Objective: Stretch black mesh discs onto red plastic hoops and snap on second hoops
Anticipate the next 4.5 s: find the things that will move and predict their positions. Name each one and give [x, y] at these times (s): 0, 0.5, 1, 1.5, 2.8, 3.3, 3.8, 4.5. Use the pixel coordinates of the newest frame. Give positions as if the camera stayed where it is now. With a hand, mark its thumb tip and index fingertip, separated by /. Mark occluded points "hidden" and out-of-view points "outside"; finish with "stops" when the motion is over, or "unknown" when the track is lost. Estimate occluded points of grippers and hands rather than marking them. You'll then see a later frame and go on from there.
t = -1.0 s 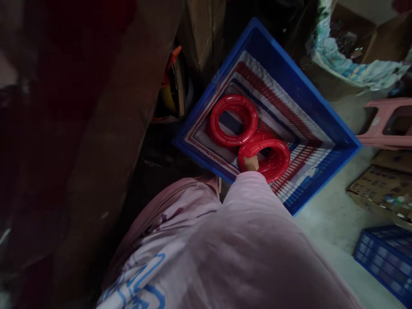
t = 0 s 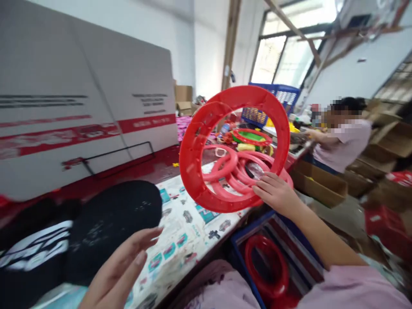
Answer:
red ribbed plastic hoop: [234, 149] [168, 159] [112, 187] outside [40, 264] [14, 277] [62, 236] [80, 243]
left hand: [142, 251]/[152, 233] [56, 166]/[95, 184] [131, 247]/[154, 237] [122, 217]/[127, 210] [142, 228]/[146, 221] [143, 225]/[147, 222] [145, 221]/[140, 220] unknown
right hand: [260, 191]/[252, 191] [205, 174]/[201, 179] [162, 155]/[155, 164] [105, 261]/[101, 238] [151, 235]/[151, 240] [157, 219]/[162, 221] [153, 230]/[160, 234] [152, 227]/[150, 234]

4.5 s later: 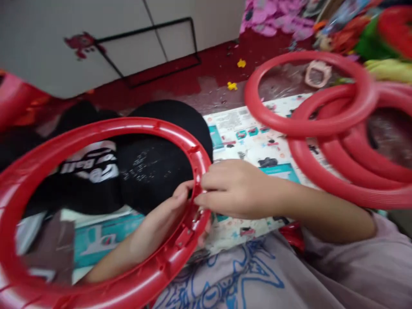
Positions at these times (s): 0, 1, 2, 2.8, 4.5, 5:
red ribbed plastic hoop: [100, 216] [66, 224] [52, 223] [46, 213] [84, 235] [75, 243]
right hand: [202, 203]/[199, 204] [201, 200]/[206, 198] [203, 202]/[208, 200] [202, 201]/[205, 203] [203, 195]/[206, 197] [208, 205]/[216, 207]

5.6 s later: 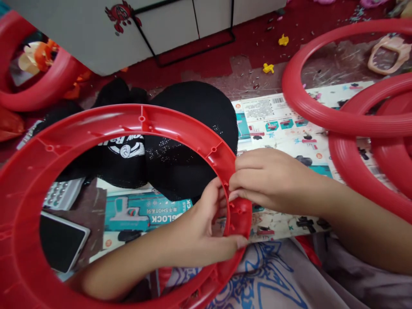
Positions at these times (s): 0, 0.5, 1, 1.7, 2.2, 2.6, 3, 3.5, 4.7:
red ribbed plastic hoop: [122, 210] [113, 211] [121, 215] [125, 212] [130, 208] [130, 210] [123, 209] [132, 226] [152, 224]
left hand: [244, 236]/[242, 184] [232, 222]/[238, 193] [238, 234]/[237, 179] [238, 227]/[242, 189] [242, 230]/[244, 188] [241, 231]/[243, 185] [233, 238]/[239, 195] [235, 255]/[242, 204] [236, 237]/[235, 205]
right hand: [230, 188]/[234, 190] [234, 190]/[235, 192] [233, 188]/[238, 197] [233, 193]/[246, 200] [235, 192]/[259, 198] [235, 189]/[249, 194] [238, 179]/[235, 189] [237, 184]/[235, 194] [237, 191]/[235, 190]

